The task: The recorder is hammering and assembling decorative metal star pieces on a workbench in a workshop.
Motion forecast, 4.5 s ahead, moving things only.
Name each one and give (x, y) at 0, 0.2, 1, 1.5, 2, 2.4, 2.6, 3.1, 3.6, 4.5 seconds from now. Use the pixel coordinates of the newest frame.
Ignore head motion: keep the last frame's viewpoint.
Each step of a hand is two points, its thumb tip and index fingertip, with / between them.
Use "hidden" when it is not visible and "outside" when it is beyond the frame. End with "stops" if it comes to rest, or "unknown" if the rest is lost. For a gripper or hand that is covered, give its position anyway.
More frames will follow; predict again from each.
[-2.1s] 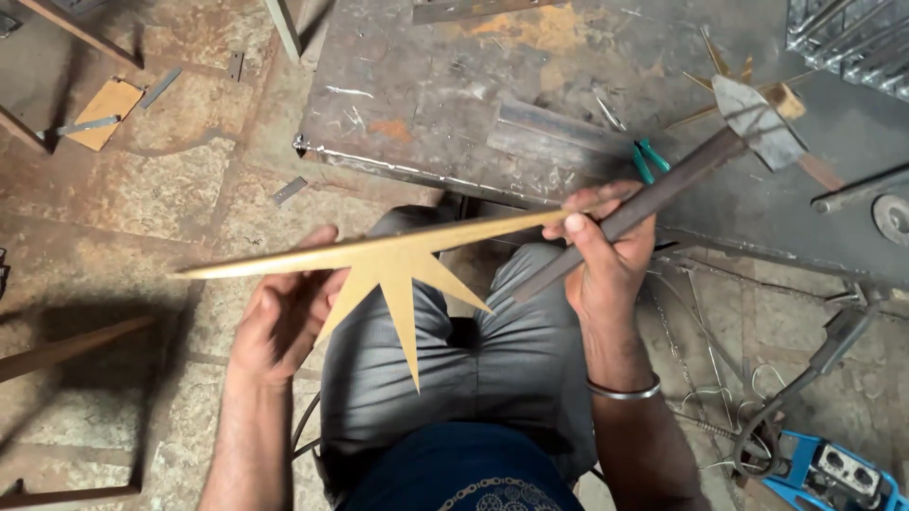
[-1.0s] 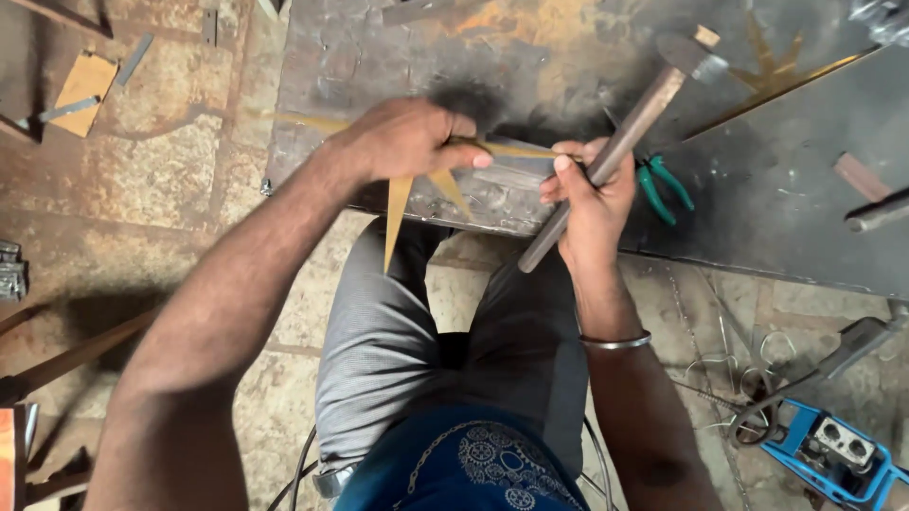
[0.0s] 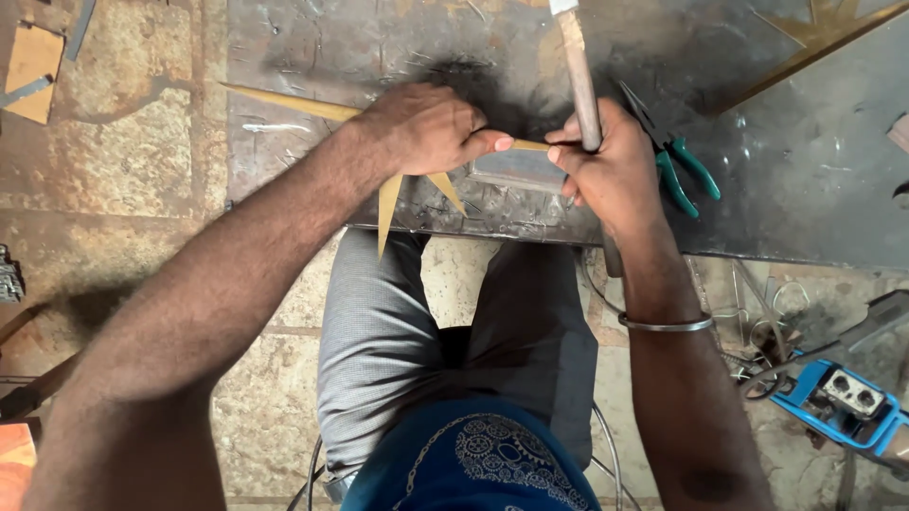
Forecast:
wooden-handled hammer: (585, 99) (681, 147) (619, 198) (613, 195) (609, 201) (605, 205) (634, 217) (627, 212) stops
left hand: (511, 145)/(460, 154) (508, 142)/(445, 160) (515, 144)/(461, 143) (518, 147)/(439, 169) (520, 150)/(442, 170) (518, 150)/(441, 172) (516, 149)/(434, 172) (514, 152)/(431, 173) (514, 150)/(443, 166) (514, 149)/(448, 162)
right hand: (555, 153)/(571, 133) (621, 202)/(632, 170) (622, 252)/(639, 249) (619, 248)/(629, 242) (630, 256)/(637, 238) (616, 262)/(631, 230) (632, 261)/(647, 233) (627, 266)/(639, 237) (632, 259)/(646, 234) (624, 266)/(632, 256)

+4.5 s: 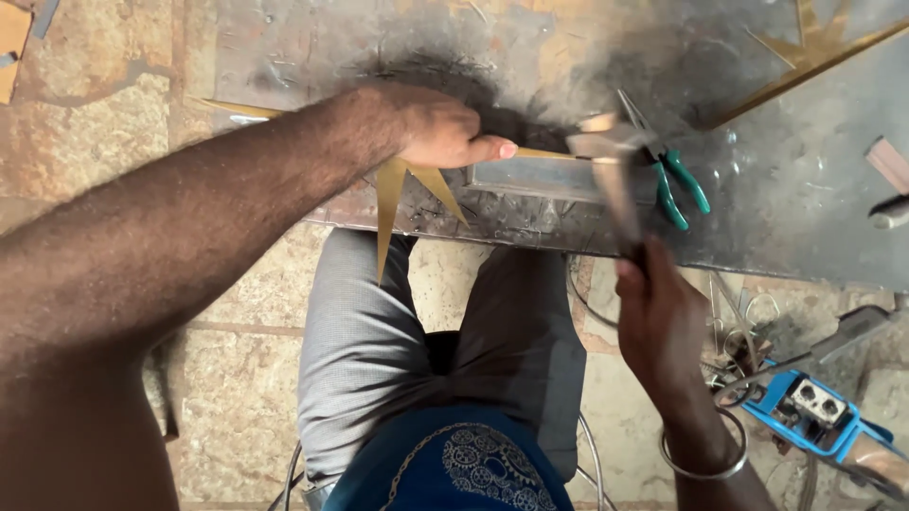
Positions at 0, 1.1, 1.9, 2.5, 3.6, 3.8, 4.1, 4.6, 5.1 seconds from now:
brass half-star piece with long folded strip: (395, 153) (386, 150) (380, 266) (369, 294) (368, 289) (367, 302) (409, 257) (335, 233) (378, 213)
wooden-handled hammer: (622, 206) (701, 146) outside stops
left hand: (515, 147)/(448, 159) (503, 145)/(434, 158) (376, 278)/(385, 269) (384, 304)/(388, 271) (273, 279)/(258, 221) (326, 249)/(250, 221) (410, 437)/(345, 416) (267, 89)/(332, 81) (299, 2)/(368, 19)
right hand: (623, 265)/(631, 255) (690, 183)/(710, 170) (474, 396)/(551, 390) (460, 461)/(535, 471) (428, 421)/(520, 442) (460, 396)/(557, 413) (607, 277)/(663, 263) outside/(634, 489) outside

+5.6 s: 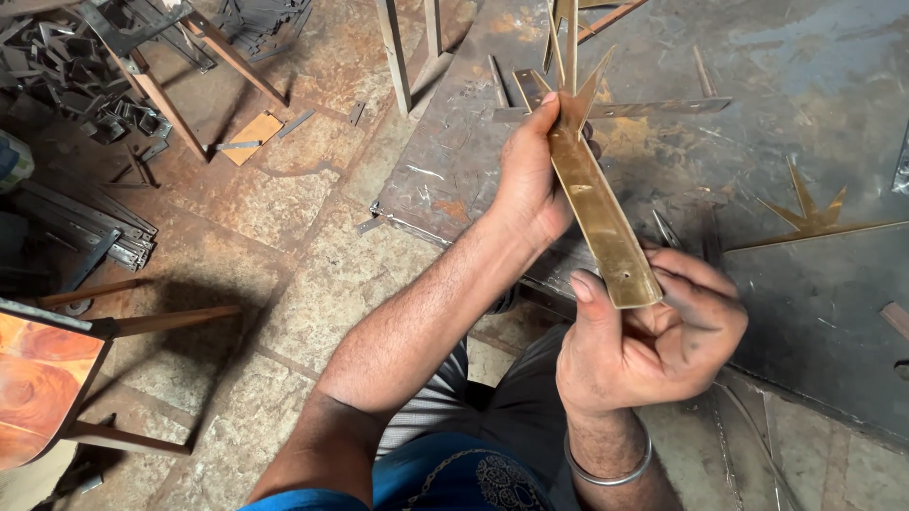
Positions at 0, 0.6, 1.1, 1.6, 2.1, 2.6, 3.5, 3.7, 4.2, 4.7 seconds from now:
brass half-star piece with long folded strip: (570, 136) (571, 136) (569, 137) (565, 135) (491, 106) (466, 140) (444, 147) (423, 154) (423, 156) (395, 168)
left hand: (551, 94)/(573, 110) (552, 99)/(575, 114) (550, 100)/(573, 115) (546, 100)/(570, 113) (451, 81)/(481, 82) (415, 104)/(440, 86) (389, 106)/(417, 91) (363, 119)/(398, 122) (385, 136)/(413, 133) (365, 138)/(404, 129)
right hand: (586, 277)/(676, 281) (587, 270)/(677, 276) (586, 273)/(662, 281) (588, 271)/(663, 280) (684, 285)/(663, 234) (578, 262)/(589, 258) (576, 291)/(584, 282) (586, 308)/(594, 295) (593, 320)/(593, 295) (587, 335)/(596, 320)

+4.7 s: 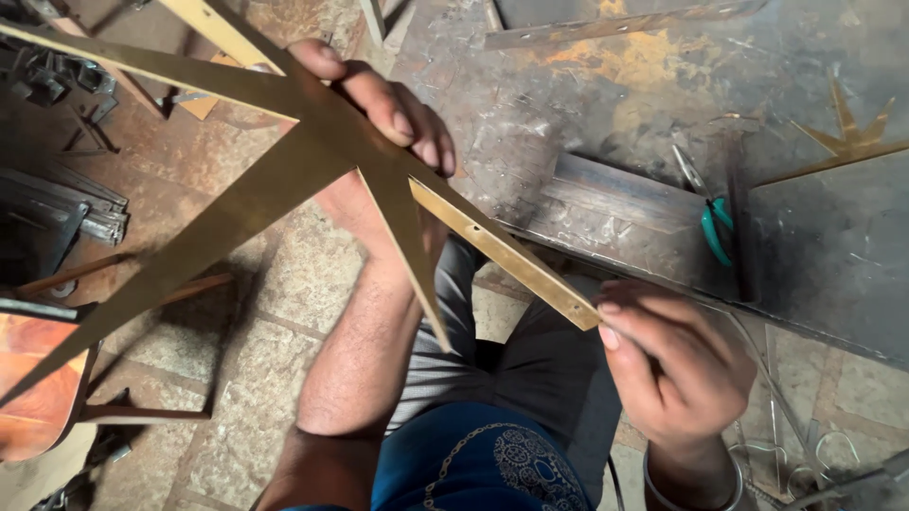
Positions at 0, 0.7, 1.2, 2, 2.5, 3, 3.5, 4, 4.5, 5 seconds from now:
brass half-star piece with long folded strip: (345, 138) (364, 154) (371, 149) (410, 120) (454, 189) (486, 275) (524, 160) (529, 140) (525, 142) (520, 143)
wooden-handled hammer: (737, 206) (737, 206) (737, 206) (737, 206) (737, 206) (737, 206) (737, 206) (737, 206) (737, 206) (793, 176)
left hand: (295, 102)/(350, 78) (381, 135)/(388, 117) (379, 129)/(400, 114) (392, 87)/(411, 89) (424, 184)/(430, 190) (493, 245)/(484, 203) (581, 174)/(559, 179) (588, 149)/(556, 137) (587, 153)/(552, 152) (585, 150)/(548, 152)
right hand: (603, 315)/(614, 301) (586, 339)/(599, 341) (583, 328)/(578, 324) (581, 294)/(585, 271) (633, 258)/(619, 247) (654, 270)/(645, 260) (679, 199)/(683, 186) (667, 166)/(672, 155) (664, 170)/(669, 161) (771, 218)/(803, 204)

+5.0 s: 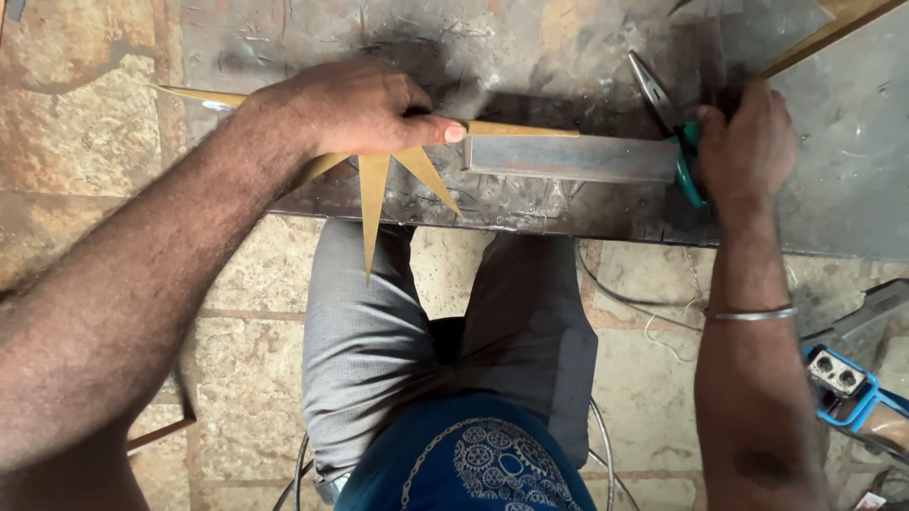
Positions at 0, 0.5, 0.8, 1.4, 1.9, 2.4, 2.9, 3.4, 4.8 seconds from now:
wooden-handled hammer: (734, 106) (653, 198) (662, 193) (652, 193) (648, 194) (628, 203) (667, 191) (633, 195) (628, 194)
left hand: (461, 137)/(419, 126) (458, 146)/(417, 132) (457, 146)/(418, 136) (460, 146)/(422, 134) (458, 148)/(415, 145) (457, 151)/(414, 142) (454, 146)/(414, 135) (460, 148)/(403, 150) (461, 148)/(415, 143)
right hand: (709, 117)/(745, 94) (657, 225)/(653, 211) (669, 220)/(670, 183) (658, 222)/(666, 181) (651, 225)/(658, 192) (640, 237)/(646, 202) (685, 223)/(691, 181) (635, 232)/(647, 198) (637, 229)/(641, 201)

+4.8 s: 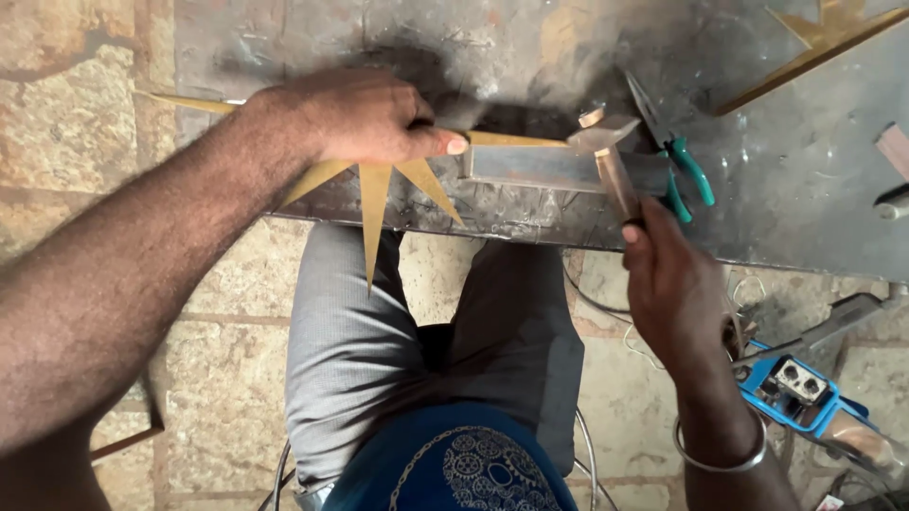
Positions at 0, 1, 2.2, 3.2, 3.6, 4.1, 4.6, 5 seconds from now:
brass half-star piece with long folded strip: (375, 150) (378, 141) (337, 165) (375, 350) (409, 385) (427, 409) (446, 386) (505, 360)
wooden-handled hammer: (623, 199) (641, 214) (710, 187) outside stops
left hand: (461, 152)/(414, 146) (465, 150)/(405, 151) (420, 180)/(381, 175) (432, 360)/(400, 339) (462, 387)/(404, 393) (472, 381)/(417, 421) (481, 342)/(448, 400) (538, 312)/(528, 308)
right hand: (631, 233)/(633, 207) (650, 237)/(652, 198) (697, 197)/(708, 171) (608, 364)/(624, 344) (616, 367)/(631, 341) (627, 349)/(644, 292) (614, 296)/(600, 265) (614, 263)/(596, 234)

